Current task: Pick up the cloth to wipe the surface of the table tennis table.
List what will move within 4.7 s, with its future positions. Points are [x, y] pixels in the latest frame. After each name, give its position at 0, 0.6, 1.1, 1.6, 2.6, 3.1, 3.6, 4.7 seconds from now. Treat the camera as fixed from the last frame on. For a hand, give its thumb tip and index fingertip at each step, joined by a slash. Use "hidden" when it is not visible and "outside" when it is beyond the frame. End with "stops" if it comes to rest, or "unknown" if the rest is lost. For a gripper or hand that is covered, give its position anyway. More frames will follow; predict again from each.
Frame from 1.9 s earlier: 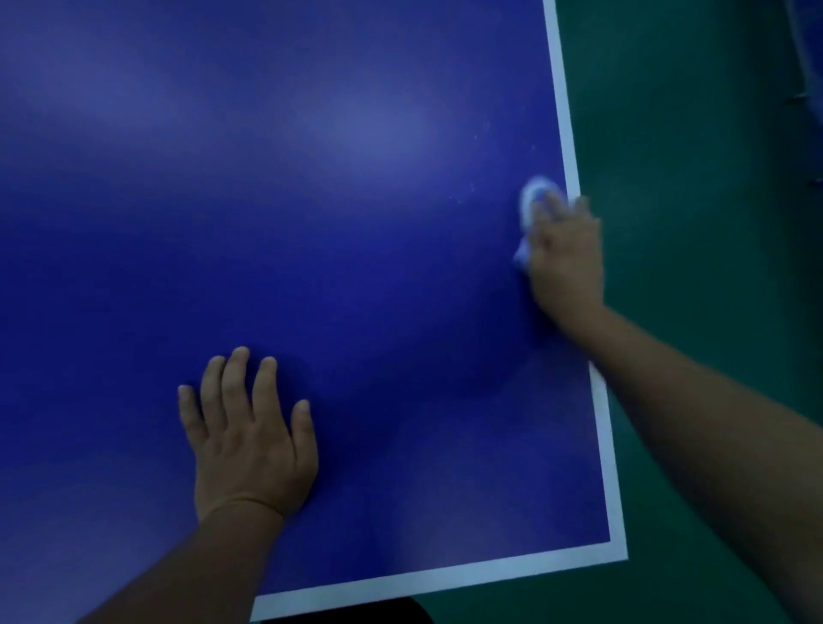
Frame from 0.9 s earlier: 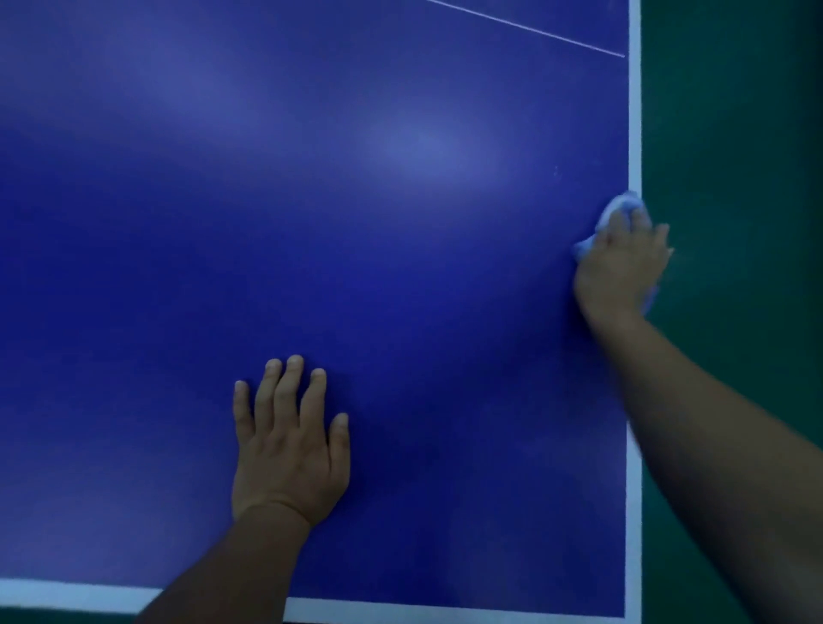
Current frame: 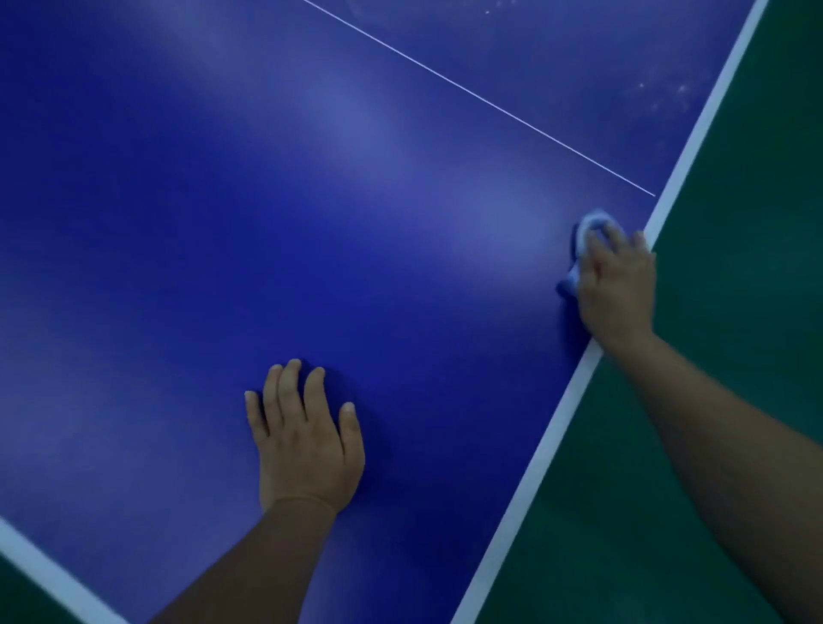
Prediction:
light blue cloth: [597, 260] [531, 299] [537, 188] [475, 229] [451, 195] [533, 249] [566, 240] [503, 95]
left hand: [340, 406]/[311, 379] [337, 406]/[311, 380] [333, 403]/[311, 380] [330, 402]/[311, 377] [331, 401]/[309, 376] [343, 397]/[307, 381] [453, 267]/[403, 249] [445, 255]/[399, 261]
right hand: [584, 269]/[589, 244] [521, 307]/[527, 266] [520, 197]/[526, 175] [469, 237]/[455, 214] [439, 201]/[420, 184] [526, 258]/[510, 223] [564, 241]/[543, 216] [492, 109]/[468, 98]

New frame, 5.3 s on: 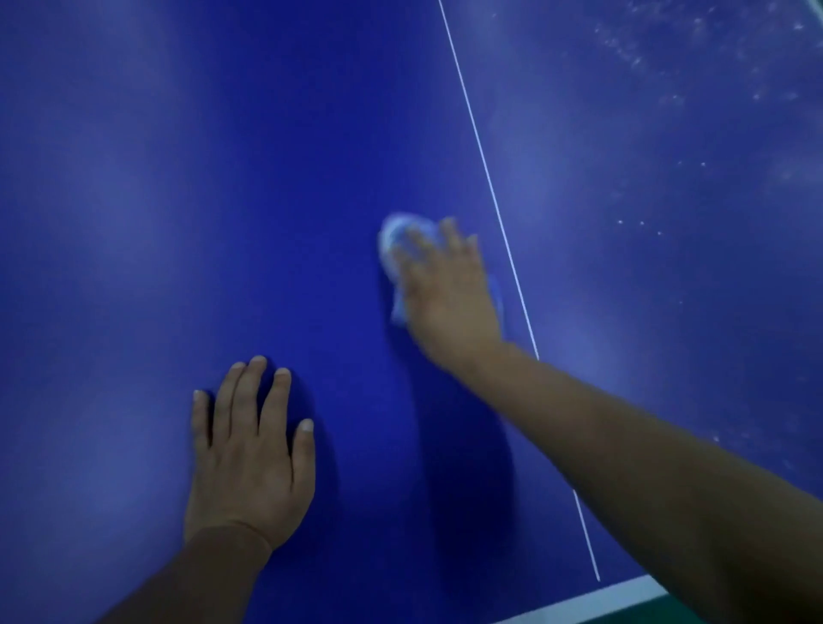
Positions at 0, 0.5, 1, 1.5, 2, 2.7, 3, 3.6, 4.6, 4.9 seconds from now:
light blue cloth: [431, 277] [562, 477] [606, 534] [590, 516] [644, 503] outside [743, 498] outside [812, 324] [721, 387]
left hand: [300, 420]/[273, 377] [303, 422]/[272, 375] [307, 428]/[274, 376] [347, 454]/[320, 392] [505, 503]/[478, 445] [597, 538]/[547, 477] [612, 521]/[552, 472] [608, 519]/[549, 470] [602, 515]/[542, 469] [601, 515]/[541, 472]
right hand: [418, 280]/[410, 239] [553, 481]/[515, 453] [589, 536]/[556, 494] [574, 535]/[560, 471] [625, 513]/[616, 462] outside [735, 508]/[715, 453] outside/[808, 381] [789, 339]/[780, 307] [726, 402]/[697, 355]

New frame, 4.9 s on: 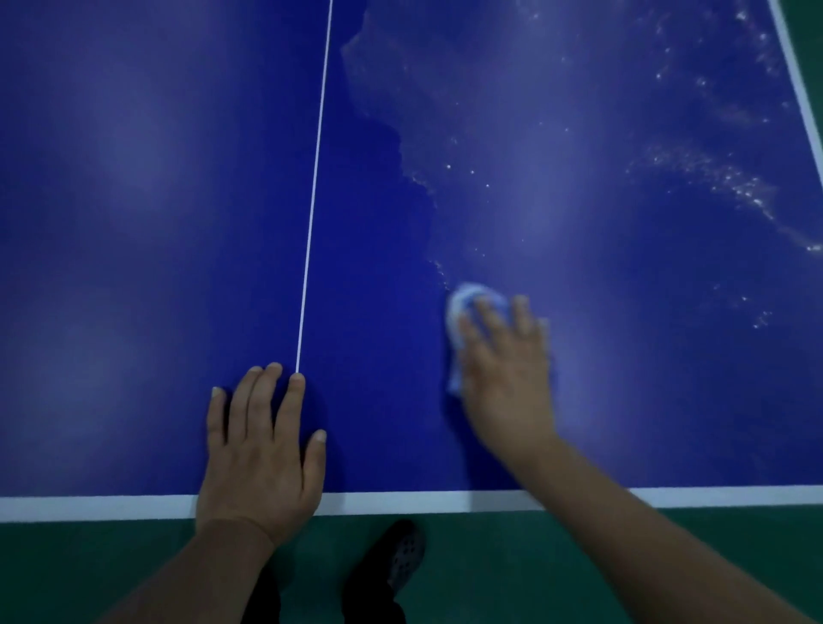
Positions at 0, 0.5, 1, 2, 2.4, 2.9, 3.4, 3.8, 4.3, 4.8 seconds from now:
light blue cloth: [491, 342] [586, 193] [655, 222] [550, 230] [477, 123] [490, 133] [465, 221] [509, 167] [475, 161] [521, 38]
left hand: [313, 430]/[286, 385] [314, 432]/[286, 386] [314, 431]/[286, 386] [257, 183]/[245, 166] stops
right hand: [486, 355]/[483, 310] [563, 188]/[590, 159] [625, 209]/[654, 191] [537, 233]/[549, 210] [451, 153]/[456, 114] [470, 145]/[468, 117] [463, 228]/[441, 199] [504, 178]/[498, 141] [462, 169]/[463, 146] [489, 64]/[507, 33]

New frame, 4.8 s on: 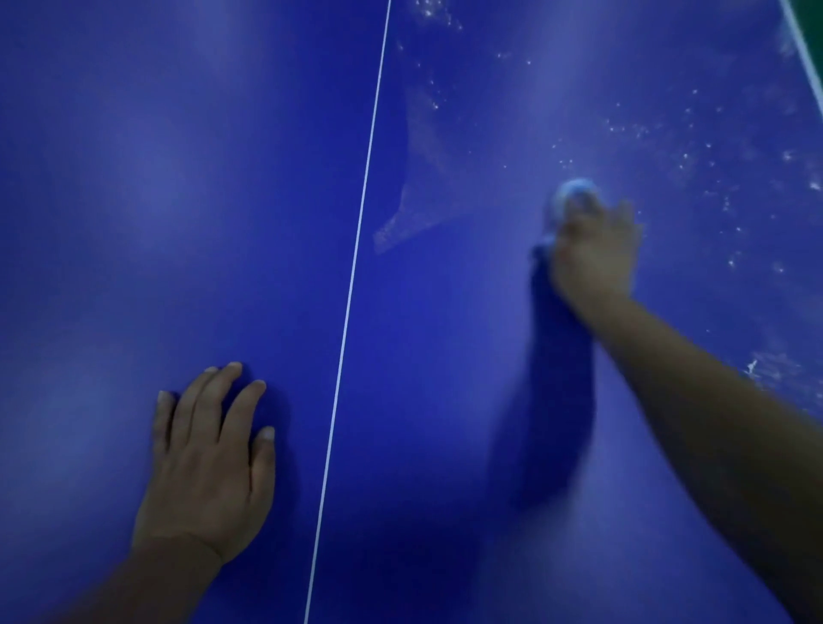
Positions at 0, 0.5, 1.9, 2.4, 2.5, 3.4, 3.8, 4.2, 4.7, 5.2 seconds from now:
light blue cloth: [579, 225] [636, 212] [565, 165] [625, 176] [531, 199] [526, 188] [593, 169] [544, 267] [514, 377] [513, 288]
right hand: [540, 249]/[560, 213] [599, 223]/[618, 194] [544, 172]/[568, 141] [594, 180]/[620, 151] [521, 211]/[525, 179] [502, 193]/[493, 166] [575, 171]/[571, 151] [523, 283]/[535, 249] [501, 380]/[498, 363] [518, 320]/[519, 319]

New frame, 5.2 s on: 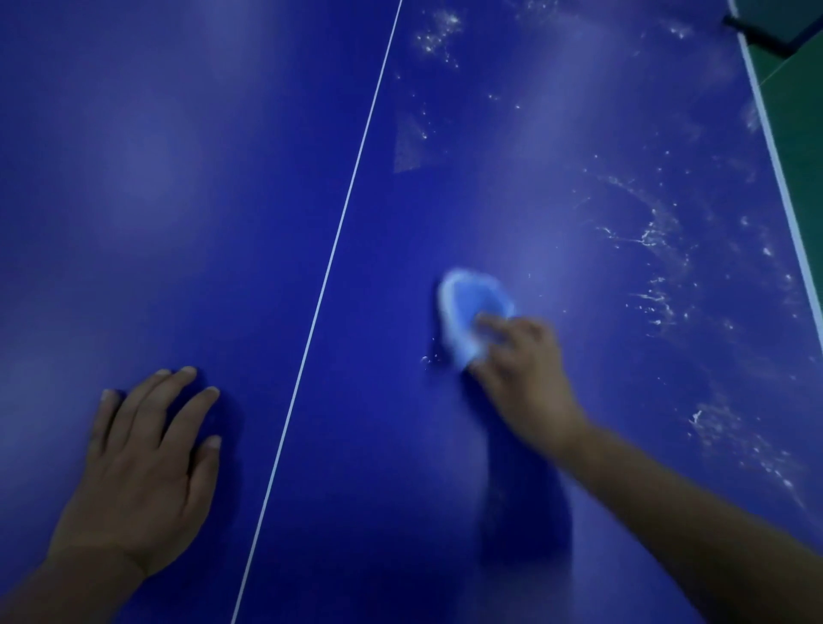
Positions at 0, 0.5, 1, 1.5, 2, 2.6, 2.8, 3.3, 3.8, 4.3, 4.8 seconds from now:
light blue cloth: [478, 319] [440, 307] [462, 359] [468, 279] [434, 252] [389, 288] [559, 230] [565, 230] [513, 370] [434, 415] [327, 410]
left hand: [208, 437]/[203, 393] [209, 436]/[202, 395] [210, 433]/[202, 397] [214, 427]/[200, 395] [209, 437]/[202, 397] [215, 427]/[203, 397] [217, 425]/[203, 397] [217, 427]/[200, 398] [210, 437]/[201, 395] [208, 443]/[199, 393] outside/[143, 590]
right hand: [480, 350]/[481, 350] [436, 329]/[439, 299] [465, 295]/[459, 316] [449, 248]/[462, 217] [404, 231]/[409, 194] [358, 293]/[358, 259] [527, 205]/[538, 188] [536, 204]/[549, 182] [484, 361]/[484, 318] [404, 414]/[402, 361] [288, 420]/[280, 362]

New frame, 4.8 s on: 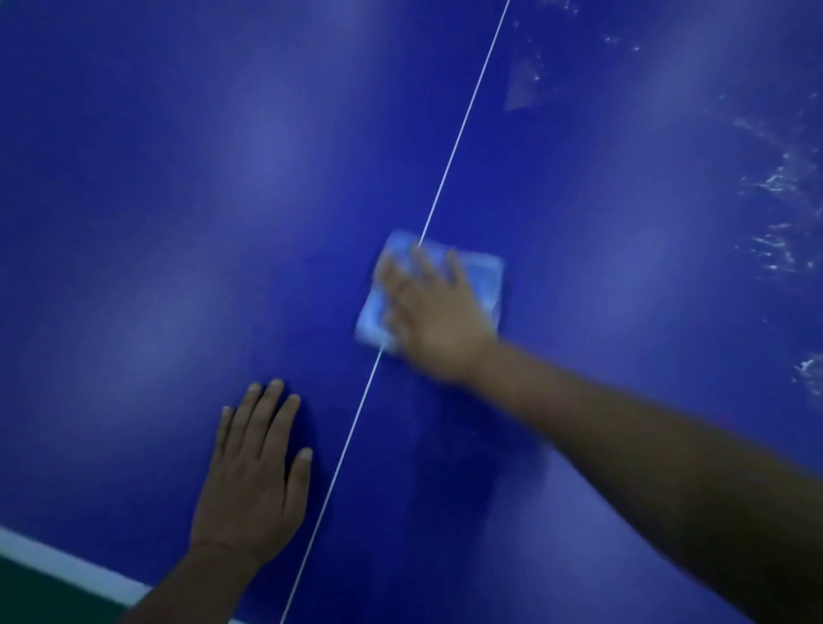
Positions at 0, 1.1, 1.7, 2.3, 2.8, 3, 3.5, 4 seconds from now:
light blue cloth: [430, 299] [446, 509] [363, 569] outside outside outside outside outside
left hand: [304, 445]/[291, 399] [298, 452]/[289, 396] [256, 551]/[268, 477] [275, 559]/[276, 486] outside outside outside outside
right hand: [399, 299]/[396, 256] [416, 490]/[436, 439] [323, 552]/[351, 494] outside/[530, 572] outside/[604, 582] outside outside outside

